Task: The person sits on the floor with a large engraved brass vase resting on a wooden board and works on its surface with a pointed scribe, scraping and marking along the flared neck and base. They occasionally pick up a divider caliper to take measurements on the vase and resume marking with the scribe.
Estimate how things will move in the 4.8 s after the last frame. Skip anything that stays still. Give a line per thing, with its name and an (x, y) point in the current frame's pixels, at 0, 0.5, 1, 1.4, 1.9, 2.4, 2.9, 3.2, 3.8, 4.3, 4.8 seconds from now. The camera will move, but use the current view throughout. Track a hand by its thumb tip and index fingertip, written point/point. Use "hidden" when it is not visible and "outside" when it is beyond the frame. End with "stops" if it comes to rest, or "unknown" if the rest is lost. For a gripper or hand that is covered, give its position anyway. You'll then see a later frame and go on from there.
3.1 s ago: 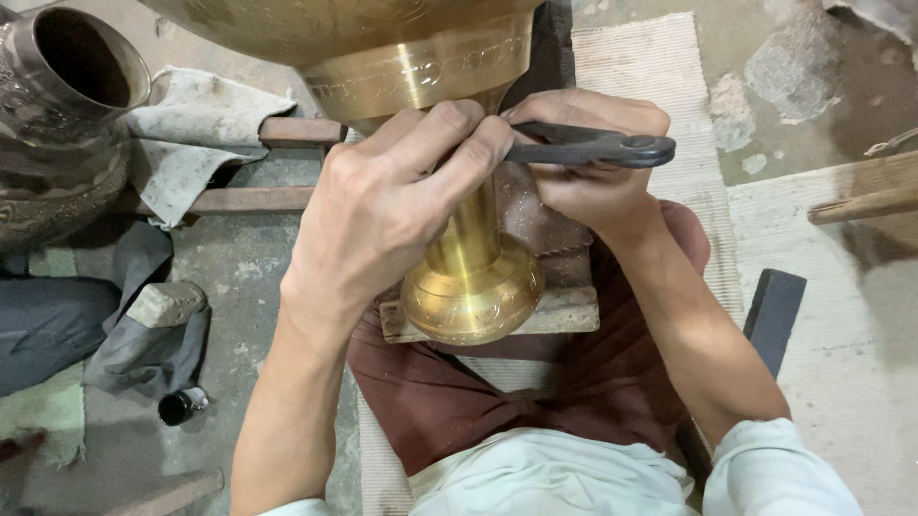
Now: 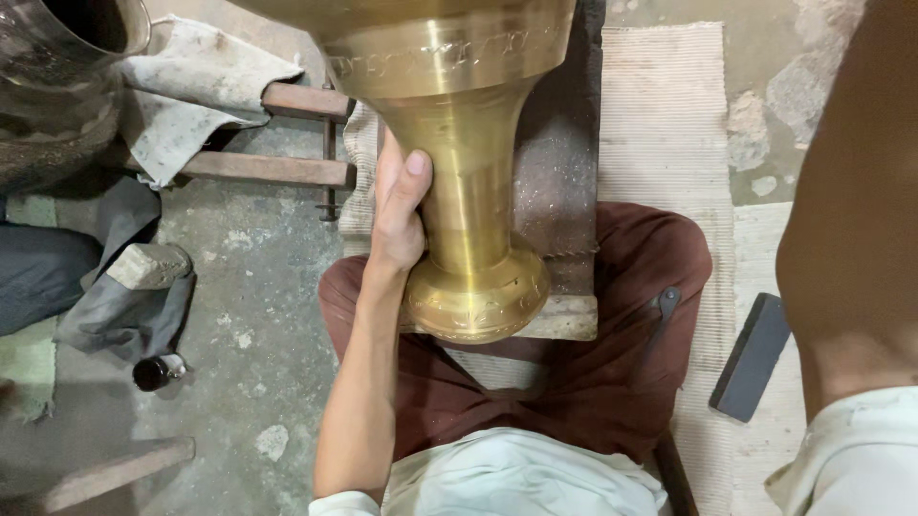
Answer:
large engraved brass vase: (452, 107) (468, 98) (451, 96) (456, 99) (439, 127) (444, 118) (445, 104) (432, 104) (444, 68) (445, 69) (438, 75)
pointed scribe with orange wooden handle: hidden hidden hidden hidden hidden hidden hidden (755, 317) (576, 115) (569, 136) (754, 289)
left hand: (418, 156)/(426, 87) (465, 163)/(436, 78) (449, 160)/(422, 86) (452, 158)/(424, 91) (430, 179)/(416, 109) (445, 165)/(429, 101) (443, 166)/(414, 92) (416, 157)/(397, 81) (432, 146)/(418, 97) (434, 149)/(398, 78) (413, 149)/(402, 82)

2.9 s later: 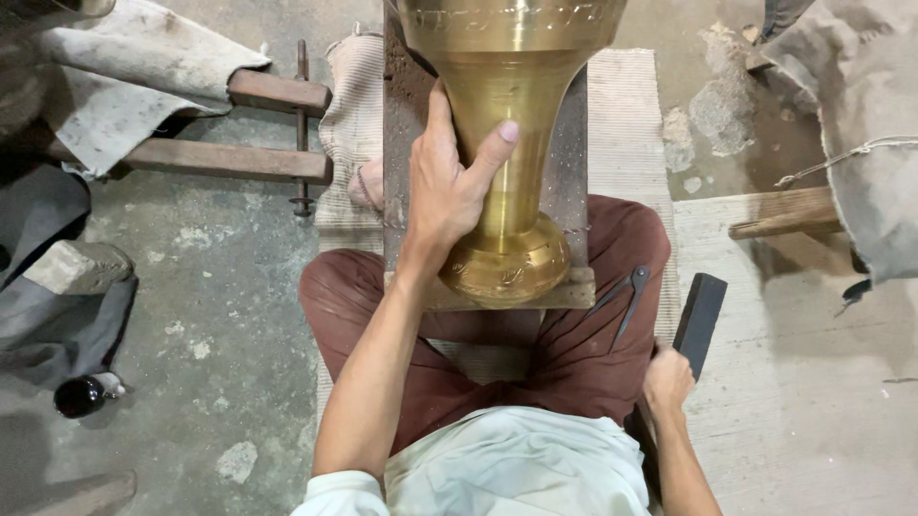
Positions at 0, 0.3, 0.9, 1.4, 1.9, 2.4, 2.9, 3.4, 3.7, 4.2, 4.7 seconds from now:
large engraved brass vase: (508, 75) (503, 72) (505, 45) (508, 45) (512, 46) (504, 41) (503, 46) (504, 45) (505, 46) (504, 49) (501, 59)
pointed scribe with orange wooden handle: hidden (717, 275) (628, 86) (622, 103) (713, 254) (591, 90) (590, 110) (588, 114) (593, 115) (592, 114) (681, 117)
left hand: (513, 126)/(468, 66) (499, 113)/(457, 54) (501, 109)/(470, 71) (502, 112)/(452, 54) (501, 105)/(458, 56) (497, 105)/(440, 46) (497, 116)/(435, 46) (495, 118)/(434, 55) (495, 119)/(434, 56) (496, 121)/(435, 56) (495, 124)/(439, 62)
right hand: (644, 332)/(650, 331) (737, 255)/(764, 244) (575, 110)/(606, 85) (579, 124)/(602, 105) (690, 250)/(719, 224) (538, 89)/(583, 59) (543, 108)/(572, 96) (543, 114)/(583, 87) (551, 111)/(593, 79) (533, 100)/(557, 115) (669, 116)/(699, 123)

